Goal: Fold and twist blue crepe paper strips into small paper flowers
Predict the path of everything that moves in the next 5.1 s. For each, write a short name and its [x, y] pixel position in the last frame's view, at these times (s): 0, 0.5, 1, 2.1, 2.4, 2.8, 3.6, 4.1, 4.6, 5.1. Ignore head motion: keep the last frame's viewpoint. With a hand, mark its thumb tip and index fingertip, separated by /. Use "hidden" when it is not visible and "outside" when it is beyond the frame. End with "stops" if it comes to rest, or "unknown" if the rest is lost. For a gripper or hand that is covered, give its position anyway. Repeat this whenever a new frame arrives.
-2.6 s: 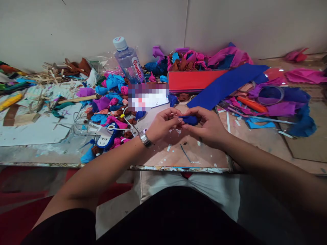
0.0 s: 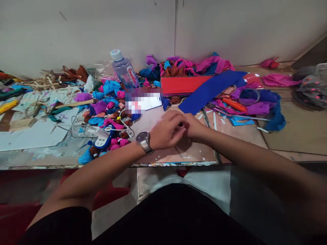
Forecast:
small blue crepe paper flower: [171, 123] [165, 123] hidden [183, 113] [182, 114] [181, 114] stops
left hand: [183, 127]/[184, 123] [259, 166]/[259, 157] [201, 136]/[195, 136] [182, 118]/[179, 125] [183, 118]/[179, 125] [183, 120]/[180, 126] [182, 121]/[177, 122] [183, 122]/[177, 122] [182, 121]/[179, 123] [182, 123]/[180, 126]
right hand: [173, 126]/[175, 126] [147, 127]/[154, 118] [181, 115]/[176, 120] [182, 121]/[181, 110] [181, 118]/[185, 121] [181, 120]/[185, 122] stops

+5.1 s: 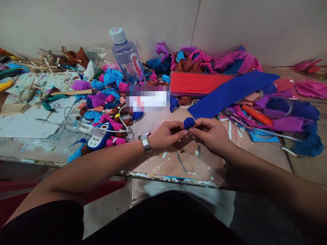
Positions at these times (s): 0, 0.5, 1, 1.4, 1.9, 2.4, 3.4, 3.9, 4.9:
small blue crepe paper flower: [189, 124] [191, 126] [188, 125] [186, 123] [187, 121] [189, 124] [187, 123] [185, 124] [194, 136]
left hand: [190, 133]/[187, 135] [189, 137]/[186, 136] [191, 131]/[185, 128] [190, 127]/[184, 126] [190, 128]/[183, 128] [190, 130]/[184, 129] [191, 129]/[183, 130] [190, 130]/[188, 132] [193, 144]/[187, 148]
right hand: [189, 130]/[192, 131] [186, 132]/[187, 130] [184, 133]/[187, 132] [185, 131]/[186, 132] [185, 132]/[189, 134] [184, 132]/[189, 139] [185, 133]/[191, 142] [184, 136]/[188, 139] [189, 147]/[184, 136]

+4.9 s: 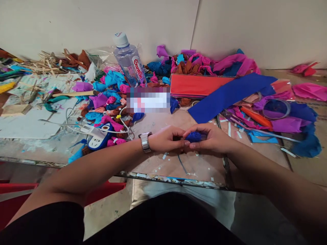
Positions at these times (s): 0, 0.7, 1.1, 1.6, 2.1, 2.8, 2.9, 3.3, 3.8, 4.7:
small blue crepe paper flower: [194, 137] [197, 134] [196, 133] [198, 129] [199, 128] [199, 129] stops
left hand: [193, 145]/[187, 148] [193, 139]/[183, 146] [192, 135]/[182, 143] [191, 135]/[185, 132] [190, 132]/[187, 128] [189, 134]/[188, 128] [189, 133]/[188, 129] [189, 131]/[187, 129] [188, 129]/[186, 126] [188, 128]/[185, 132]
right hand: [189, 148]/[185, 137] [189, 142]/[189, 134] [189, 140]/[188, 130] [190, 135]/[190, 128] [191, 133]/[192, 127] [190, 133]/[191, 127] [190, 134]/[190, 127] [190, 134]/[191, 127] [190, 133]/[190, 126] [188, 135]/[188, 127]

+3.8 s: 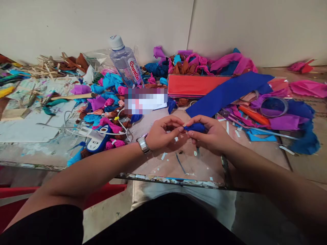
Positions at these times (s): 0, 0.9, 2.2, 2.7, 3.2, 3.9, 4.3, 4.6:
left hand: [185, 129]/[184, 126] [185, 128]/[183, 132] [186, 129]/[184, 133] [186, 130]/[184, 134] [187, 134]/[183, 137] stops

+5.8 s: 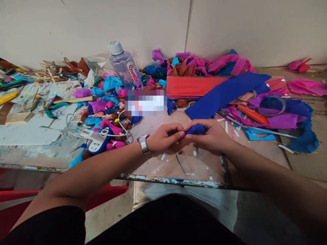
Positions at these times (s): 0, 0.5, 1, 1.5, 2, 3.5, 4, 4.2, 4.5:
small blue crepe paper flower: [196, 130] [195, 129] [193, 129] [193, 130] [194, 130] [193, 128] [194, 130] [194, 130] [193, 124]
right hand: [184, 137]/[185, 132] [185, 136]/[185, 127] [185, 138]/[185, 128] [185, 137]/[186, 130] [185, 136]/[185, 132] [184, 137]/[183, 125] [184, 136]/[184, 127] [185, 135]/[185, 127] [186, 135]/[187, 117]

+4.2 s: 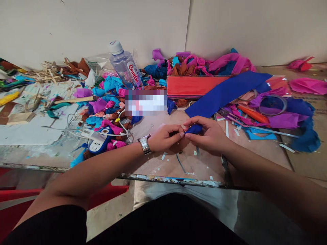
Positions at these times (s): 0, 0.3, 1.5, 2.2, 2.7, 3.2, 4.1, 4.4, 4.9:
small blue crepe paper flower: [194, 129] [193, 123] [177, 102] [171, 103] stops
long blue crepe paper strip: [225, 92] [225, 92] [225, 92] [225, 92] [225, 92] [225, 92] [221, 104] [219, 111] [183, 153]
left hand: [186, 134]/[180, 140] [185, 129]/[183, 134] [183, 131]/[180, 138] [184, 131]/[183, 137] [183, 132]/[183, 137] [183, 132]/[184, 137] [184, 132]/[183, 137] [176, 115]/[176, 120] [187, 137]/[190, 122]
right hand: [185, 135]/[185, 127] [186, 134]/[187, 116] [182, 103]/[179, 97] [180, 98]/[175, 90] [201, 103]/[195, 97] [182, 104]/[182, 103] unknown

